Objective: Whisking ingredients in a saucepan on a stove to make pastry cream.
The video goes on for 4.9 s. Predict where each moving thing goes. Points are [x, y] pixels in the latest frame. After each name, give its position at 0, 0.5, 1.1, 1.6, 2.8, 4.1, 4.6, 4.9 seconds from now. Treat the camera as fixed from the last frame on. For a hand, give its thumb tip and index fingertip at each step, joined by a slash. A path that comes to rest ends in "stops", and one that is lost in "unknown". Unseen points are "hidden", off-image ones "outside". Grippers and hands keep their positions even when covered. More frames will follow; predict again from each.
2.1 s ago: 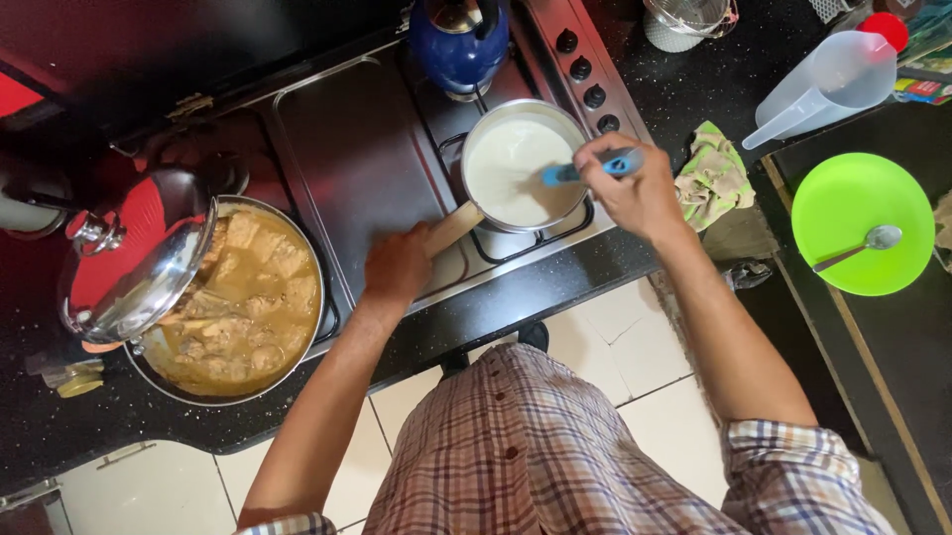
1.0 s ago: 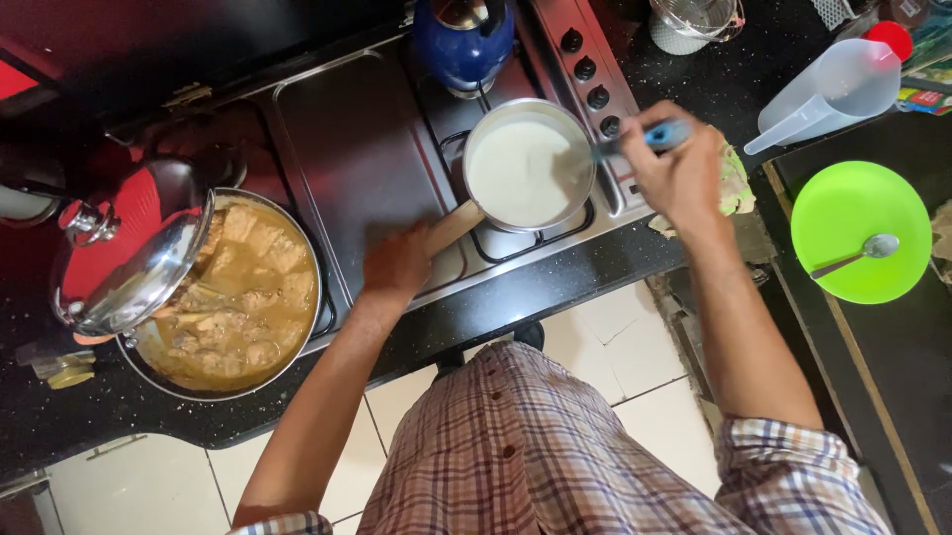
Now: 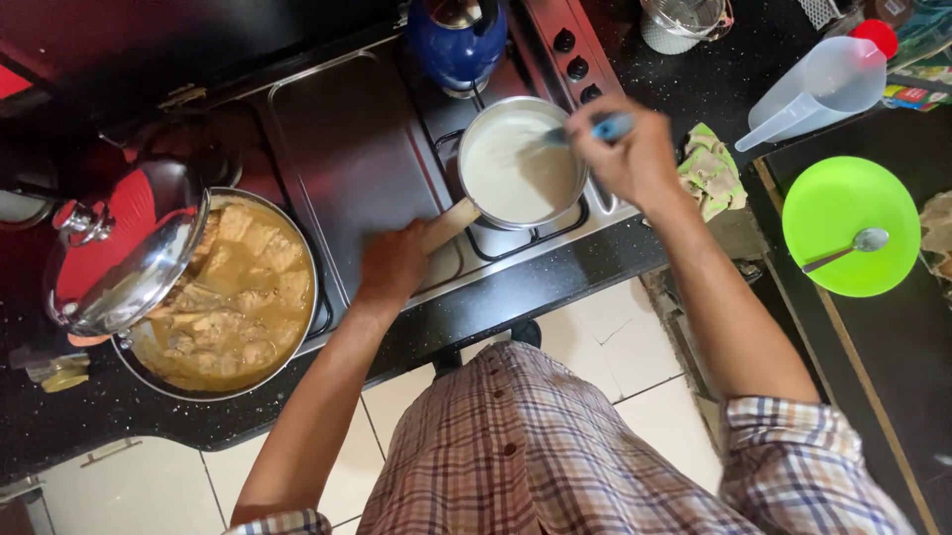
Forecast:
wire whisk with blue and grey handle: [556, 138] [582, 160] [581, 160] [547, 153] [572, 136] [542, 148] [583, 134] [578, 144]
right hand: [584, 127]/[581, 132] [583, 127]/[592, 139] [586, 124]/[589, 140] [571, 135]/[572, 137] [593, 123]/[594, 130] [562, 130]/[566, 130] [582, 110]/[584, 121] [569, 111]/[578, 119]

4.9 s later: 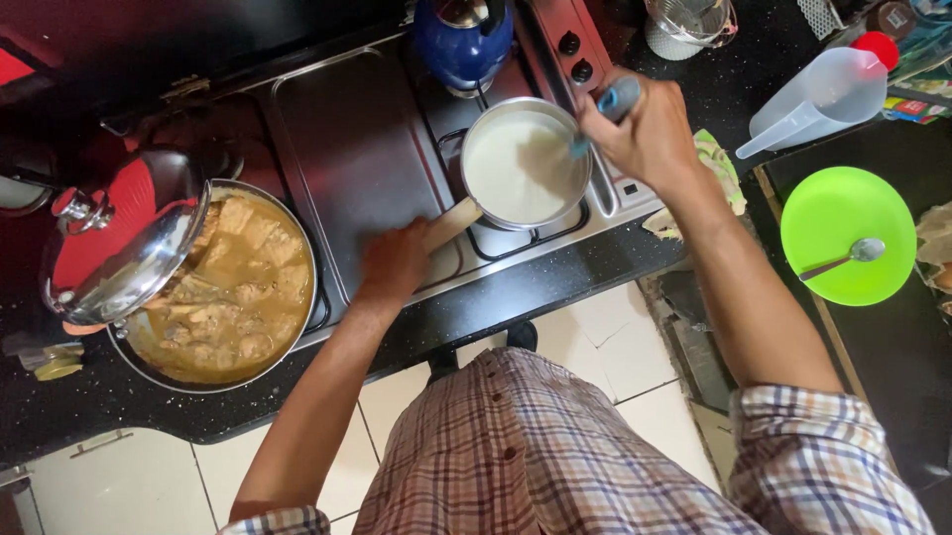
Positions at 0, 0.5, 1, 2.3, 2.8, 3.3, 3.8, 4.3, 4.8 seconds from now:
wire whisk with blue and grey handle: [582, 146] [529, 143] [546, 162] [541, 138] [567, 160] [550, 136] [543, 157] [584, 165] [567, 135]
right hand: [574, 113]/[582, 122] [541, 124]/[551, 129] [550, 135]/[555, 138] [548, 132]/[558, 133] [578, 137]/[578, 137] [577, 127]/[574, 131] [563, 136]/[563, 137] [592, 132]/[594, 141] [588, 125]/[588, 132]

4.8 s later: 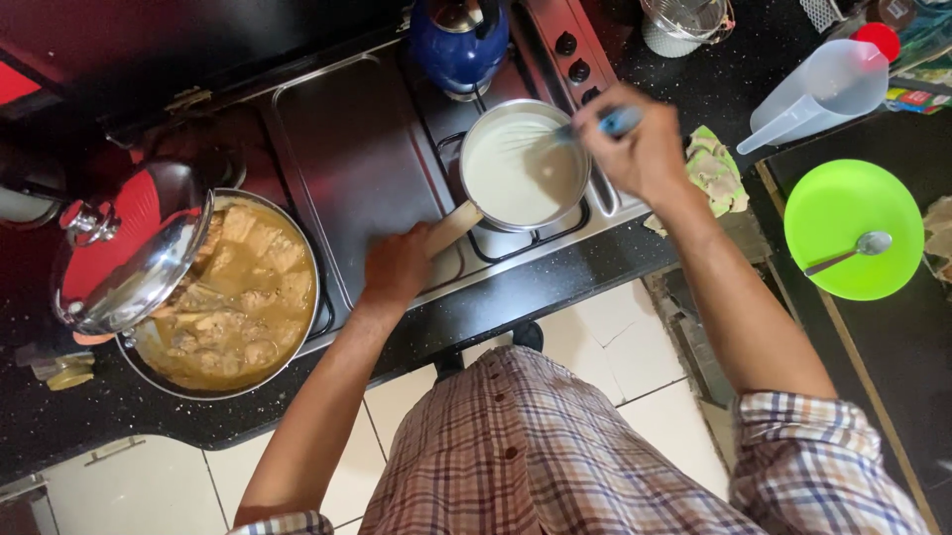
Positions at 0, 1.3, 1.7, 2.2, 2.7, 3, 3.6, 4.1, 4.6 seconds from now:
wire whisk with blue and grey handle: [565, 134] [565, 136] [543, 154] [589, 151] [560, 163] [559, 160] [547, 153] [573, 165] [567, 160]
right hand: [586, 123]/[586, 130] [585, 125]/[588, 133] [569, 140]/[568, 139] [593, 124]/[598, 135] [573, 142]/[576, 150] [577, 138]/[583, 149] [569, 128]/[576, 138] [567, 132]/[583, 144] [555, 129]/[572, 133]

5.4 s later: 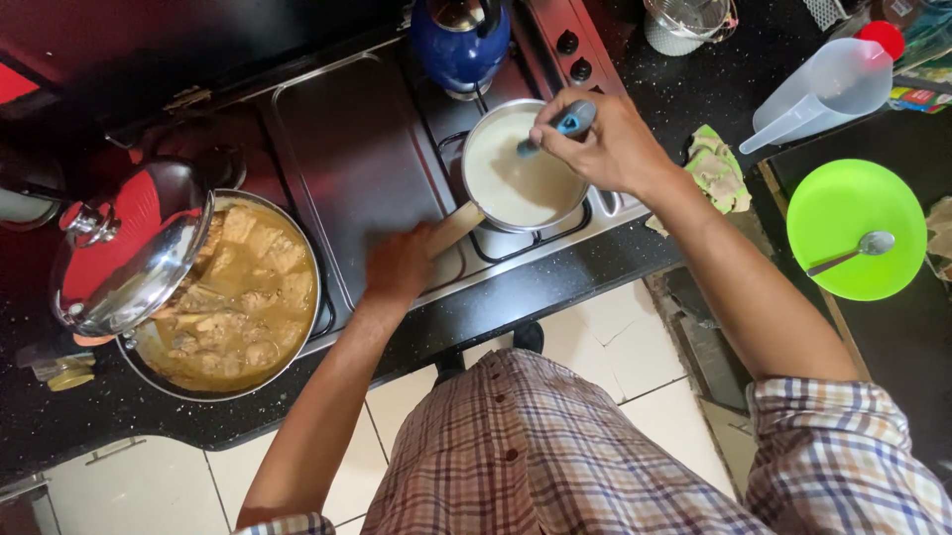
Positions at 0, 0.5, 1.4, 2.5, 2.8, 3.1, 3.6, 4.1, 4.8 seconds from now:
wire whisk with blue and grey handle: [531, 146] [531, 143] [574, 148] [581, 174] [577, 156] [572, 154] [554, 161] [588, 161] [586, 149]
right hand: [536, 136]/[548, 131] [535, 133]/[548, 131] [592, 136]/[598, 142] [603, 140]/[603, 150] [594, 129]/[595, 138] [592, 122]/[593, 133] [582, 138]/[582, 145] [596, 128]/[600, 138] [591, 118]/[600, 133]

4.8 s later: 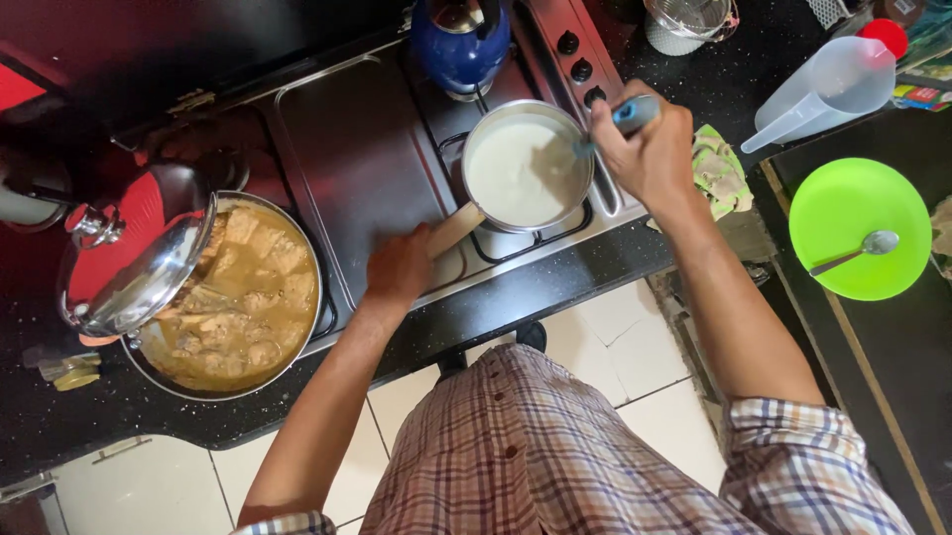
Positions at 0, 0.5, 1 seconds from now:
wire whisk with blue and grey handle: [585, 146] [535, 137] [545, 172]
right hand: [589, 115]/[598, 129] [532, 129]/[549, 131] [542, 141]/[556, 143]

